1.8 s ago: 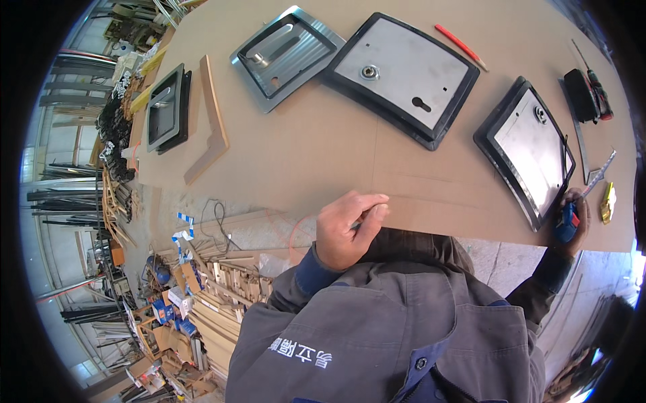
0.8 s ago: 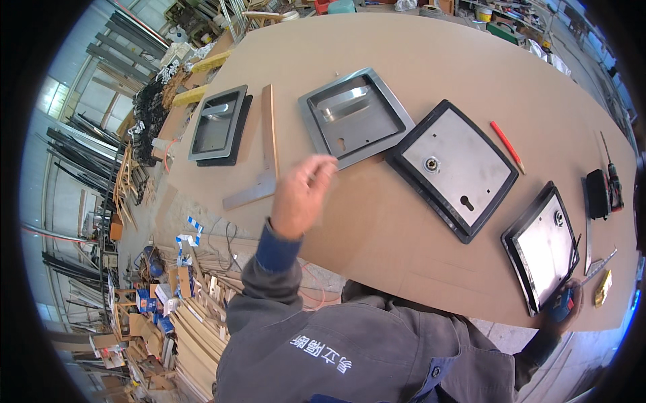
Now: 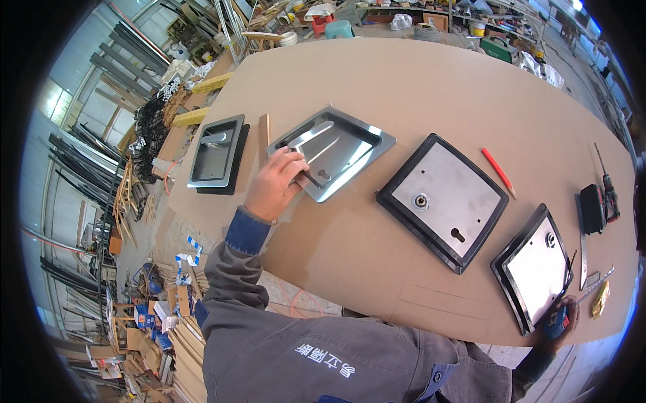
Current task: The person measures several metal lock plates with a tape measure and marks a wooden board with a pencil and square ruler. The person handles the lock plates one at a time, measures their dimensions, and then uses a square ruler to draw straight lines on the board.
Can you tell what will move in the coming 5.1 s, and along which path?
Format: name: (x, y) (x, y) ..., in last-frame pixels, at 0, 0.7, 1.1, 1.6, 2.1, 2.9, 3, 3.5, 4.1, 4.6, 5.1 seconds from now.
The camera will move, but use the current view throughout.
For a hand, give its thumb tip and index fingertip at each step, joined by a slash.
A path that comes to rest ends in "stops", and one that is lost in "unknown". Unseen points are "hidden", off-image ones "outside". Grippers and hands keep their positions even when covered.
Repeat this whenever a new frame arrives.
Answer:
blue and red tape measure: (556, 322) (561, 318) (568, 322) (519, 274) (494, 258) (487, 254) (487, 254) (498, 244) (497, 240) (493, 239) (490, 239)
steel lock plate with black rim: (331, 152) (297, 162) (336, 177) (442, 212) (428, 207) (422, 206) (422, 206) (417, 197) (372, 145) stops
left hand: (298, 180)/(304, 167) (266, 173)/(275, 154) (265, 160)/(300, 143) (390, 152)/(424, 161) (381, 153)/(414, 166) (374, 152)/(406, 164) (374, 152)/(406, 164) (354, 149)/(393, 155) (332, 157)/(343, 142) (334, 159)/(344, 142) (328, 160)/(337, 137)
right hand: (574, 304)/(566, 304) (577, 304)/(570, 300) (583, 302)/(577, 298) (515, 240)/(513, 236) (476, 227)/(475, 227) (468, 223)/(468, 226) (468, 223)/(467, 226) (492, 209)/(490, 206) (494, 209)/(491, 206) (488, 208)/(485, 207) (483, 207)/(482, 207)

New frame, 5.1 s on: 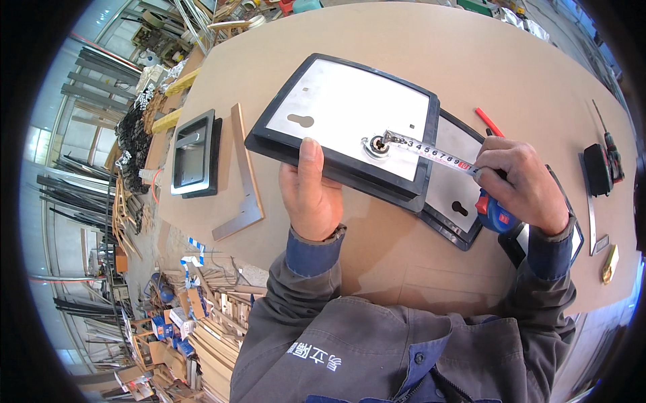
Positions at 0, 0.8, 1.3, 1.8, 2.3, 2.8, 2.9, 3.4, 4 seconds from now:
blue and red tape measure: (496, 212) (491, 211) (488, 211) (487, 212) (486, 214) (484, 213) (485, 210) (522, 221) (475, 221)
steel lock plate with black rim: (349, 126) (350, 123) (346, 124) (345, 124) (347, 123) (349, 123) (347, 120) (393, 217) (417, 241)
left hand: (300, 146)/(307, 117) (300, 141)/(311, 118) (302, 142)/(310, 115) (305, 142)/(310, 116) (305, 141)/(310, 114) (306, 140)/(315, 116) (302, 140)/(311, 115) (371, 140)/(394, 155) (444, 166)/(449, 176)
right hand: (485, 176)/(483, 176) (479, 175)/(477, 176) (479, 174)/(475, 175) (477, 176)/(474, 176) (474, 179)/(472, 178) (473, 179)/(472, 182) (476, 175)/(474, 177) (512, 195)/(500, 187) (464, 196)/(449, 191)

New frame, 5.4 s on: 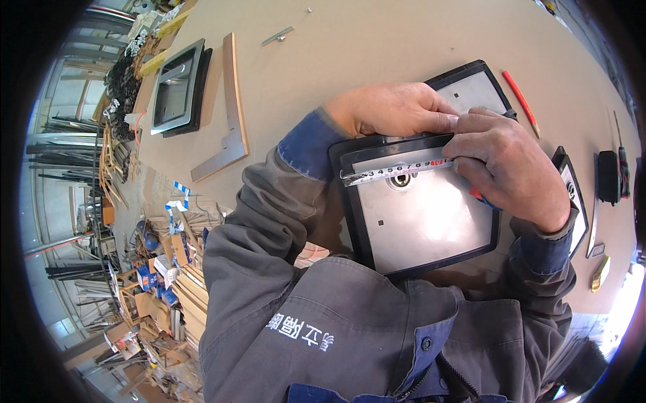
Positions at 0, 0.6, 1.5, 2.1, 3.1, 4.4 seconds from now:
blue and red tape measure: (485, 196) (484, 200) (483, 200) (483, 200) (482, 201) (585, 171)
steel lock plate with black rim: (419, 207) (419, 206) (418, 209) (418, 208) (418, 209) (331, 85)
left hand: (462, 127)/(465, 137) (460, 128)/(462, 136) (458, 128)/(459, 133) (458, 128)/(461, 133) (458, 129)/(461, 133) (278, 17)/(311, 27)
right hand: (461, 163)/(449, 152) (464, 167)/(451, 157) (462, 166)/(449, 154) (460, 167)/(446, 153) (459, 166)/(447, 154) (584, 122)/(573, 109)

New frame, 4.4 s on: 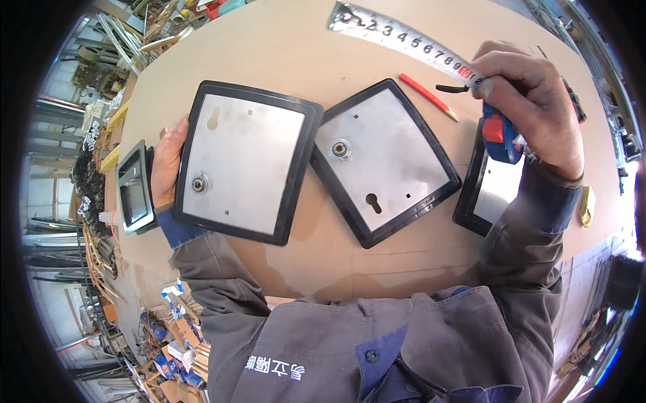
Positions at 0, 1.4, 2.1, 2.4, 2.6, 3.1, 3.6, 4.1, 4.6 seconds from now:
blue and red tape measure: (502, 135) (455, 161) (428, 188) (415, 191) (413, 191) (410, 192) stops
steel lock plate with black rim: (246, 161) (241, 142) stops
steel lock plate with black rim: (384, 159) (370, 175) (322, 143) (324, 147) (323, 149) (327, 150) stops
left hand: (185, 117)/(216, 114) (327, 158)/(320, 158) (269, 152)/(299, 148) stops
right hand: (479, 87)/(464, 80) (433, 118)/(420, 113) (398, 155)/(387, 153) (384, 161)/(373, 160) (380, 161)/(373, 159) stops

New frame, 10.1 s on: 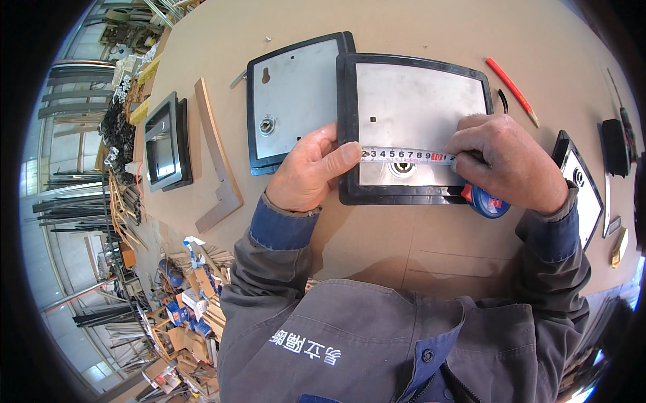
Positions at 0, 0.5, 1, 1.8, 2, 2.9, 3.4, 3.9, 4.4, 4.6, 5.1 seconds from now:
blue and red tape measure: (487, 200) (488, 199) (486, 198) (481, 178) (502, 171) (483, 190) (482, 189) (483, 188) (518, 202) (499, 204) (492, 200)
steel lock plate with black rim: (298, 101) (298, 101) (298, 101) (226, 100) (258, 79) (406, 117) (406, 116) (407, 117) (419, 217) (427, 206) (426, 205)
left hand: (356, 144)/(373, 127) (359, 136)/(375, 135) (260, 120)/(239, 121) (184, 136)/(183, 132) (193, 133)/(204, 116) (322, 113)/(349, 102) (322, 114)/(349, 101) (324, 112)/(350, 101) (408, 137)/(421, 138) (421, 137)/(430, 132) (416, 128)/(421, 122)
right hand: (463, 155)/(450, 151) (464, 158)/(454, 152) (464, 159)/(455, 156) (462, 134)/(453, 131) (483, 127)/(479, 124) (463, 140)/(455, 137) (462, 139)/(453, 137) (463, 138)/(453, 134) (502, 155)/(487, 149) (480, 161)/(466, 153) (472, 161)/(458, 148)

